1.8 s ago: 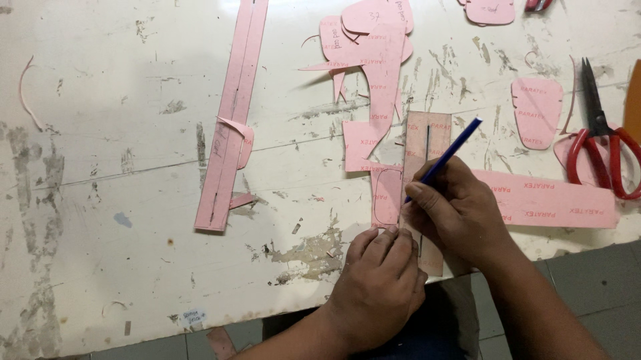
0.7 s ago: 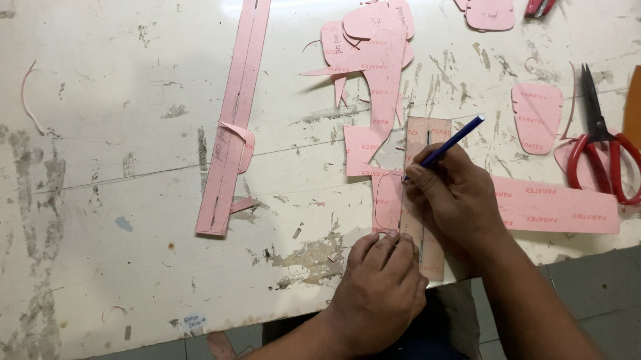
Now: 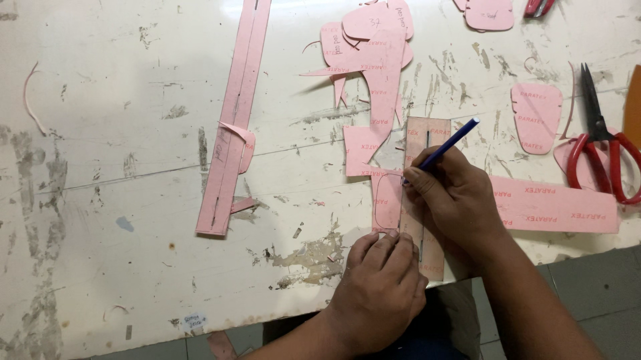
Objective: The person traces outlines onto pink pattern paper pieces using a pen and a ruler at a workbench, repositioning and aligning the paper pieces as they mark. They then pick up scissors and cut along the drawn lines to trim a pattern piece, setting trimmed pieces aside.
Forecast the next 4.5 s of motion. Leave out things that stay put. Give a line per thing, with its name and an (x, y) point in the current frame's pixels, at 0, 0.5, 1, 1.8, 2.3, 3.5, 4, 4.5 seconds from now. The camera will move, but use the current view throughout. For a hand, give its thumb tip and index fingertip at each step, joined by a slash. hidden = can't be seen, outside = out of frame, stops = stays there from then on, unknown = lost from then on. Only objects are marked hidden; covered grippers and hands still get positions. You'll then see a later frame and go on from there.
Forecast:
blue pen: (441, 151) (430, 179) (423, 186) (422, 191) (559, 213) (549, 198) (448, 213) (536, 138)
tan slotted ruler strip: (419, 199) (426, 181) (425, 180) (437, 196) (480, 280) (489, 246) (439, 153) (501, 101)
pink pattern paper with traced outline: (389, 201) (388, 201) (388, 201) (390, 207) (414, 230) (429, 198) (388, 143) (311, 71)
left hand: (423, 283)/(416, 256) (424, 284)/(415, 256) (423, 287)/(415, 261) (426, 294)/(419, 266) (434, 327)/(441, 309) (424, 193)/(430, 178) (366, 142)/(372, 119) (291, 105)/(257, 71)
right hand: (410, 172)/(413, 168) (408, 209)/(413, 198) (400, 210)/(407, 200) (402, 220)/(408, 214) (521, 215)/(520, 210) (537, 202)/(521, 196) (438, 210)/(477, 199) (506, 159)/(524, 150)

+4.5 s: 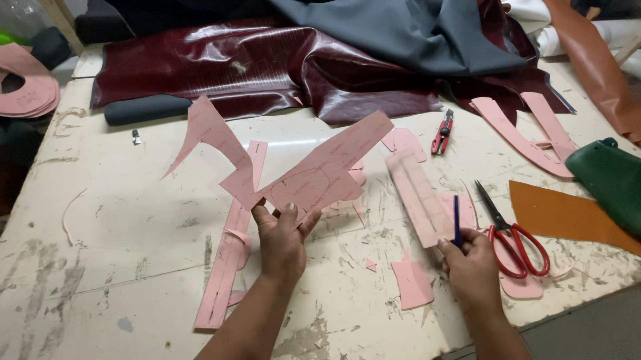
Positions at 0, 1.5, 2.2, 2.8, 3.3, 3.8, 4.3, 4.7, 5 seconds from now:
blue pen: (457, 224) (529, 185) (373, 229) (371, 228) (370, 225) (400, 202) (423, 217) (414, 218) (414, 218)
tan slotted ruler strip: (420, 198) (399, 184) stops
red-handled scissors: (502, 226) (502, 226) (502, 226) (502, 226) (502, 226) (502, 226) (502, 226) (505, 230) (511, 216)
pink pattern paper with traced outline: (303, 187) (341, 229) (349, 240) (348, 239) (348, 240) (345, 232) (308, 194) (316, 199) (320, 201)
left hand: (290, 208)/(267, 188) (316, 219)/(326, 214) (333, 228)/(340, 223) (333, 228)/(338, 225) (334, 229)/(338, 226) (323, 218)/(332, 211) (278, 197)/(305, 193) (314, 212)/(320, 203) (319, 216)/(327, 215)
right hand: (442, 240)/(454, 234) (546, 206)/(553, 203) (368, 245)/(367, 237) (364, 252)/(365, 245) (367, 245)/(368, 237) (432, 217)/(431, 214) (440, 233)/(453, 225) (502, 243)/(525, 239) (515, 239)/(529, 237)

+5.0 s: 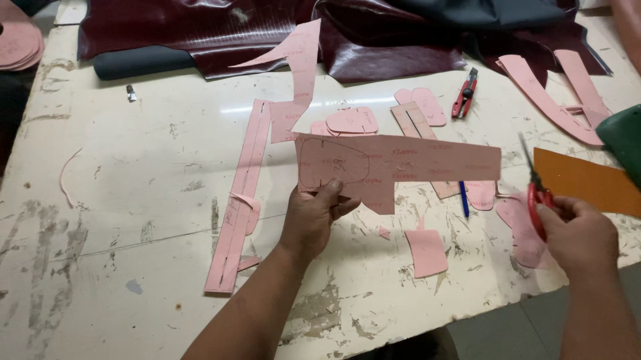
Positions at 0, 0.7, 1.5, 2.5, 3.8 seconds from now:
red-handled scissors: (536, 184) (360, 226) (365, 211) (390, 211) (398, 216)
pink pattern paper with traced outline: (337, 164) (302, 152) (313, 169) (344, 182) (364, 209)
left hand: (336, 179)/(344, 179) (318, 171)/(318, 167) (327, 177)/(333, 172) (345, 195)/(352, 196) (354, 185)/(359, 179)
right hand: (540, 208)/(555, 206) (372, 229)/(344, 249) (360, 229)/(366, 253) (392, 228)/(387, 247) (389, 240)/(386, 240)

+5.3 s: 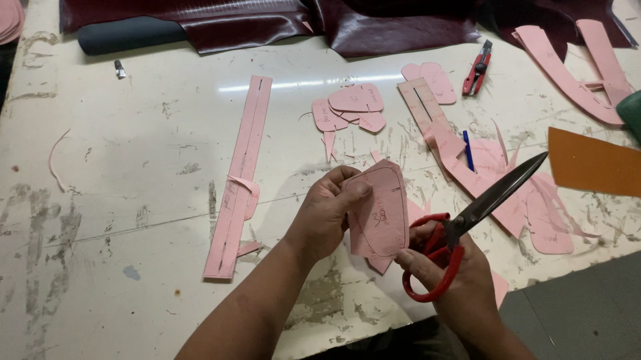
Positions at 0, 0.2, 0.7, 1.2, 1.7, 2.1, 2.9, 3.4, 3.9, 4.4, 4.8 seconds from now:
red-handled scissors: (459, 226) (462, 225) (476, 204) (483, 198) (470, 192) (463, 194) (419, 212) (411, 214) (424, 241) (432, 248) (436, 253)
pink pattern paper with traced outline: (380, 213) (379, 216) (391, 208) (398, 207) (401, 232) (399, 228) (355, 164) (362, 174) (371, 188) (392, 214) (400, 243)
left hand: (366, 184)/(367, 178) (365, 188)/(370, 169) (366, 187)/(358, 169) (371, 198)/(361, 180) (393, 234)/(405, 220) (391, 219)/(406, 212) (342, 163)/(351, 142) (349, 171)/(359, 149) (359, 177)/(370, 161) (383, 204)/(393, 200) (399, 229)/(413, 223)
right hand: (402, 254)/(414, 240) (409, 252)/(418, 239) (432, 226)/(439, 214) (443, 215)/(450, 204) (444, 208)/(449, 203) (433, 221)/(435, 208) (417, 235)/(400, 227) (412, 238)/(393, 236) (415, 263)/(429, 287) (418, 268)/(429, 288) (425, 275)/(422, 282)

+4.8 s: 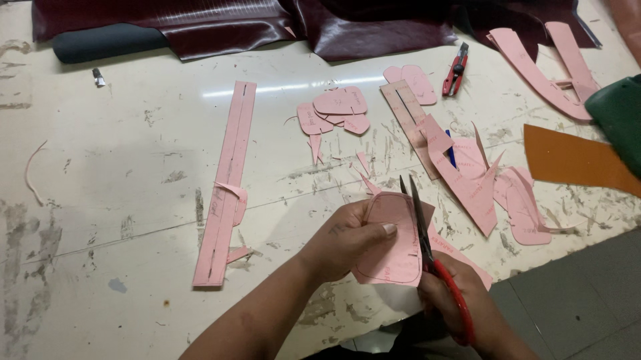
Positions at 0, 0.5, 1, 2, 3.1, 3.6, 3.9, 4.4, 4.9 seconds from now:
red-handled scissors: (426, 249) (442, 220) (435, 191) (423, 210) (416, 241) (414, 236) (415, 239) stops
pink pattern paper with traced outline: (391, 241) (392, 212) (381, 211) (365, 187) (370, 175) (366, 173) (366, 173) (364, 174) (359, 174)
left hand: (390, 227)/(402, 221) (378, 205)/(374, 190) (375, 220)/(391, 200) (358, 188)/(372, 176) (379, 185)/(383, 179) (376, 183)/(384, 181) (376, 182)/(383, 179) (372, 183)/(380, 180) (367, 179)/(375, 177)
right hand: (416, 271)/(414, 278) (417, 254)/(417, 248) (432, 216)/(417, 215) (418, 233)/(435, 245) (410, 265)/(404, 255) (413, 264)/(409, 261) (413, 265)/(409, 263) (412, 266)/(411, 265) (403, 268)/(412, 275)

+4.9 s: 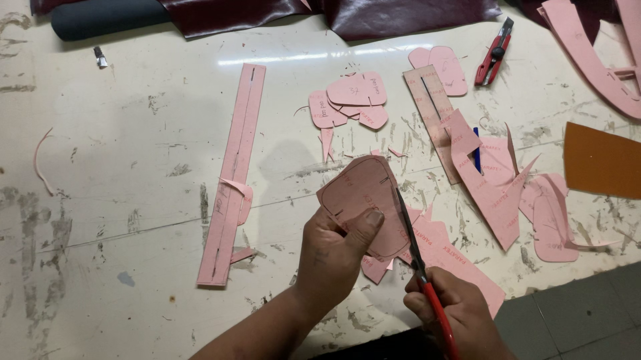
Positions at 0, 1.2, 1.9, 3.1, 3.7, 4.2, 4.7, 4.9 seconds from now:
red-handled scissors: (418, 262) (420, 264) (420, 264) (421, 250) (420, 252) (417, 250) (424, 244) (425, 245)
pink pattern paper with traced outline: (365, 205) (377, 225) (378, 225) (386, 248) (387, 248) (384, 245) (394, 263) (394, 265)
left hand: (372, 213)/(382, 208) (380, 218)/(390, 210) (378, 217)/(389, 207) (381, 222)/(389, 200) (381, 221)/(385, 202) (377, 219)/(382, 200) (392, 234)/(403, 218) (392, 236)/(403, 220)
right hand: (406, 292)/(415, 296) (403, 291)/(408, 285) (406, 294)/(412, 293) (410, 293)/(404, 259) (411, 294)/(405, 268) (407, 287)/(405, 275) (415, 277)/(405, 256) (409, 279)/(402, 247)

